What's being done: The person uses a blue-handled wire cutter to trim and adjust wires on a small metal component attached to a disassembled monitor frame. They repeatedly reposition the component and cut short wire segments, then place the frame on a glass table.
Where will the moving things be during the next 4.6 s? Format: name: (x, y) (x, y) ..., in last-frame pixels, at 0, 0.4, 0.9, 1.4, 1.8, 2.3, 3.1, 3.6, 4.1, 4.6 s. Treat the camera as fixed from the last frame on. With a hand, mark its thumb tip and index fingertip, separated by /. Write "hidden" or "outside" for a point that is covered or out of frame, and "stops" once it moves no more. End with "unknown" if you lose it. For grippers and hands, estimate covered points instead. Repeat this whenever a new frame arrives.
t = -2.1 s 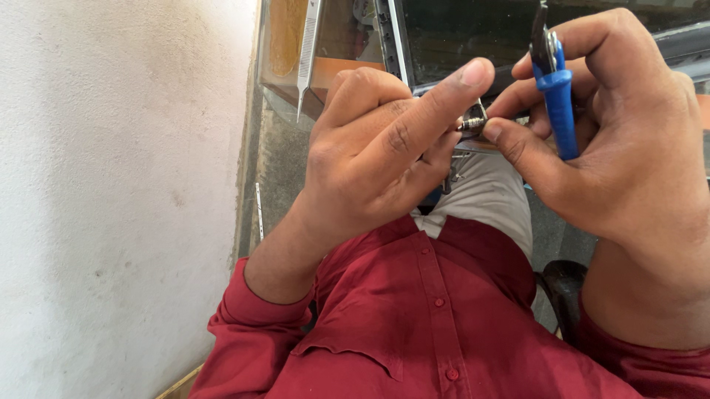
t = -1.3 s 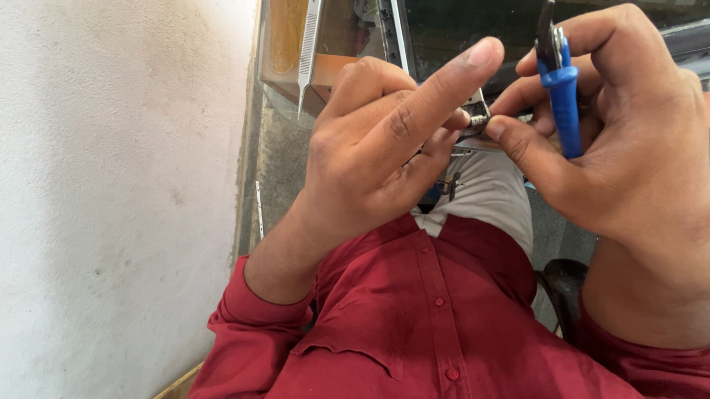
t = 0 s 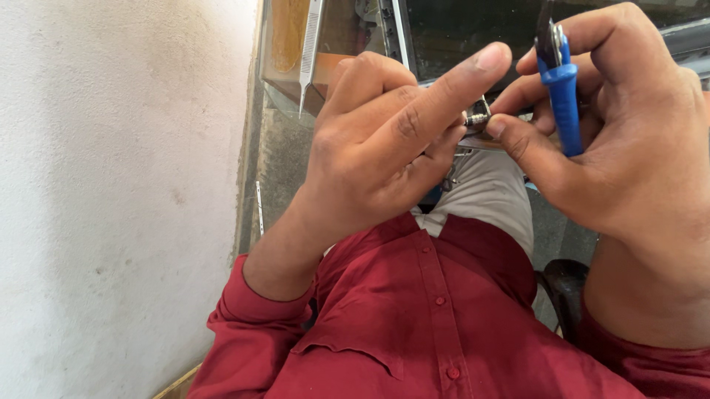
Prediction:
blue-handled wire cutter: (559, 78) (559, 77) (560, 77) (561, 78) (562, 78) (563, 79) (667, 88) (491, 204) (489, 191) (492, 194)
left hand: (459, 117)/(486, 60) (447, 115)/(488, 65) (445, 113)/(499, 63) (437, 117)/(494, 66) (438, 125)/(498, 69) (457, 121)/(499, 68) (441, 136)/(446, 78) (441, 142)/(471, 86) (446, 138)/(475, 78) (435, 145)/(476, 79)
right hand: (495, 116)/(543, 56) (494, 113)/(541, 49) (497, 112)/(543, 46) (497, 115)/(548, 49) (501, 123)/(551, 55) (499, 120)/(548, 51) (565, 142)/(625, 49) (488, 235)/(460, 205) (482, 219)/(460, 202) (479, 222)/(465, 205)

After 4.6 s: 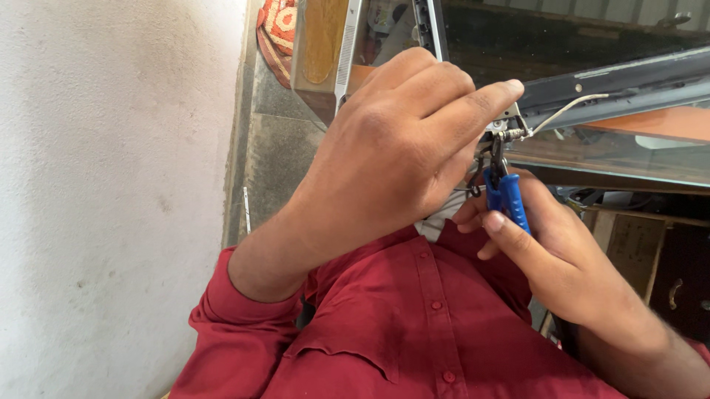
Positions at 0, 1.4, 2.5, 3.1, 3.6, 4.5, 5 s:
blue-handled wire cutter: (504, 191) (508, 192) (517, 200) (519, 204) (520, 196) (517, 194) (510, 190)
small metal hinge bracket: (507, 117) (493, 122) (491, 127) (482, 125) (483, 121) (499, 115) (508, 119)
left hand: (466, 144)/(514, 85) (477, 187)/(528, 141) (474, 196)/(526, 148) (464, 197)/(519, 141) (466, 176)/(501, 132) (476, 106)/(489, 85) (462, 122)/(506, 86)
right hand: (493, 216)/(477, 201) (504, 213)/(476, 199) (517, 218)/(485, 204) (519, 221)/(484, 208) (517, 219)/(503, 220) (513, 219)/(495, 214) (506, 215)/(483, 210)

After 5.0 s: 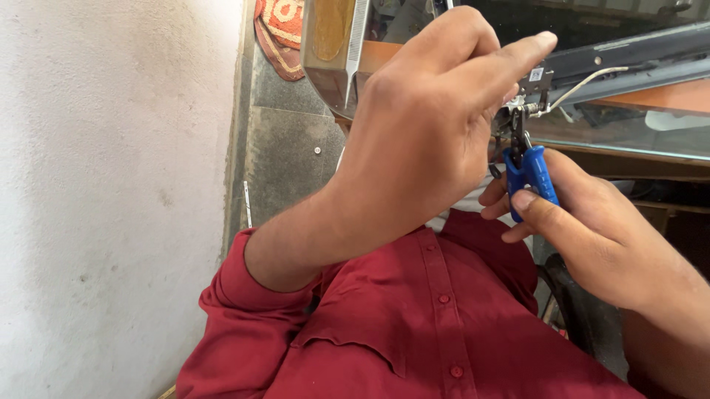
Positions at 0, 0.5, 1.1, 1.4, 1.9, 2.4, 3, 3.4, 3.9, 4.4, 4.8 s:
blue-handled wire cutter: (527, 168) (525, 169) (540, 182) (541, 179) (543, 173) (533, 172) (525, 170) (524, 174) (529, 174) (532, 175) (527, 171)
small metal hinge bracket: (535, 88) (539, 108) (535, 95) (523, 106) (514, 103) (531, 93) (522, 91) (534, 95) (542, 103) (535, 125) (536, 98)
left hand: (485, 93)/(535, 50) (474, 119)/(535, 87) (498, 159)/(534, 120) (494, 169)/(538, 128) (483, 167)/(528, 125) (482, 107)/(522, 59) (495, 73)/(520, 8) (498, 116)/(544, 66) (503, 177)/(559, 117) (464, 140)/(545, 96) (489, 112)/(526, 66)
right hand: (523, 193)/(498, 189) (520, 191)/(491, 175) (544, 202)/(512, 196) (545, 198)/(513, 197) (542, 194)/(519, 197) (521, 192)/(519, 201) (519, 196)/(517, 203) (521, 204)/(508, 192) (531, 198)/(506, 196) (531, 200)/(519, 200) (518, 202)/(517, 206)

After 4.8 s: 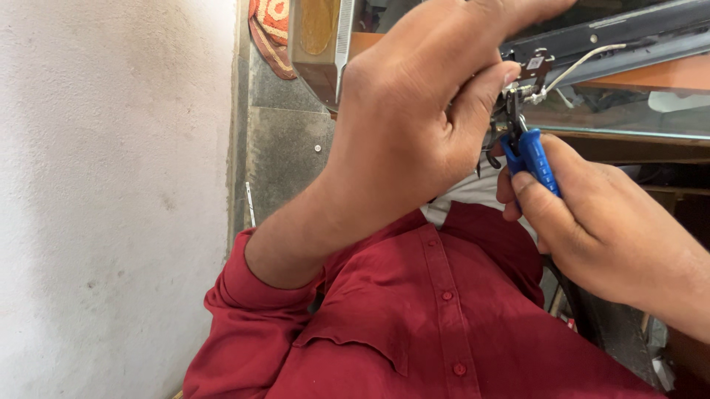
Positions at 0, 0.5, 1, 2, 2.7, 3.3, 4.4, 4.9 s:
blue-handled wire cutter: (526, 152) (520, 155) (515, 154) (527, 171) (527, 158) (525, 154) (529, 159) (529, 159)
small metal hinge bracket: (534, 70) (518, 69) (532, 75) (533, 68) (538, 89) stops
left hand: (486, 89)/(522, 36) (497, 49)/(472, 46) (475, 76)/(537, 42) (484, 86)/(541, 22) (489, 103)/(550, 76) (483, 112)/(528, 95) (489, 121)/(511, 113) (495, 124)/(509, 118)
right hand: (518, 183)/(517, 188) (516, 180)/(515, 178) (513, 186)/(502, 175) (527, 204)/(502, 181) (523, 186)/(500, 174) (530, 187)/(510, 180) (531, 180)/(501, 169) (527, 184)/(507, 169)

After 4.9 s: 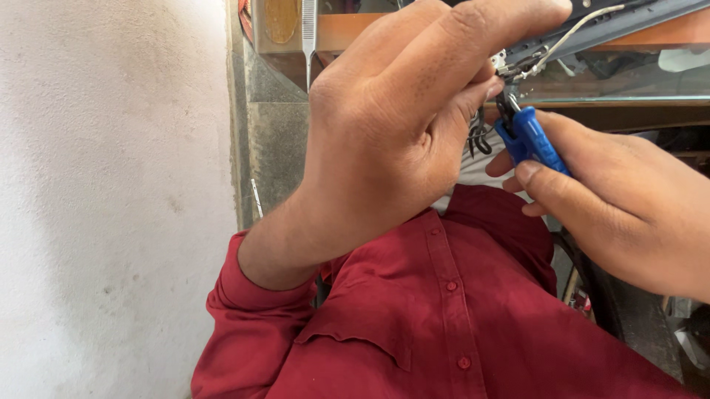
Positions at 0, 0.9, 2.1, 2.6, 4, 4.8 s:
blue-handled wire cutter: (524, 135) (545, 128) (523, 140) (515, 150) (522, 141) (516, 143)
left hand: (479, 101)/(491, 94) (501, 62)/(484, 69) (530, 9)/(503, 33) (523, 7)/(499, 30) (527, 18)/(508, 40) (520, 7)/(491, 37)
right hand: (522, 162)/(502, 147) (547, 153)/(526, 135) (514, 172)/(517, 162) (511, 179)/(501, 162) (519, 176)/(512, 164) (512, 178)/(508, 166)

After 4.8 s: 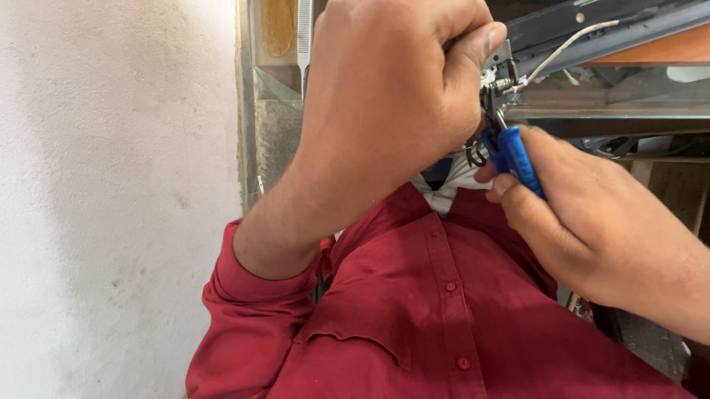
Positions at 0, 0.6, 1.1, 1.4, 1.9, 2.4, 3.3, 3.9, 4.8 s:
blue-handled wire cutter: (508, 150) (511, 148) (526, 146) (531, 146) (528, 145) (520, 148) (519, 136) (702, 90) outside
small metal hinge bracket: (499, 63) (507, 79) (503, 83) (503, 85) (502, 82) (503, 74) (503, 76) (504, 56) (511, 66)
left hand: (506, 21)/(479, 49) (502, 53)/(497, 44) (503, 65)/(499, 44) (515, 65)/(501, 40) (515, 56)/(503, 45) (522, 31)/(494, 43) (517, 39)/(495, 38) (494, 61)/(501, 18) (501, 54)/(494, 56)
right hand: (502, 185)/(501, 173) (505, 178)/(502, 166) (531, 179)/(523, 177) (533, 173)/(522, 178) (518, 172)/(516, 183) (516, 179)/(516, 175) (523, 172)/(514, 168) (663, 74)/(645, 78) outside

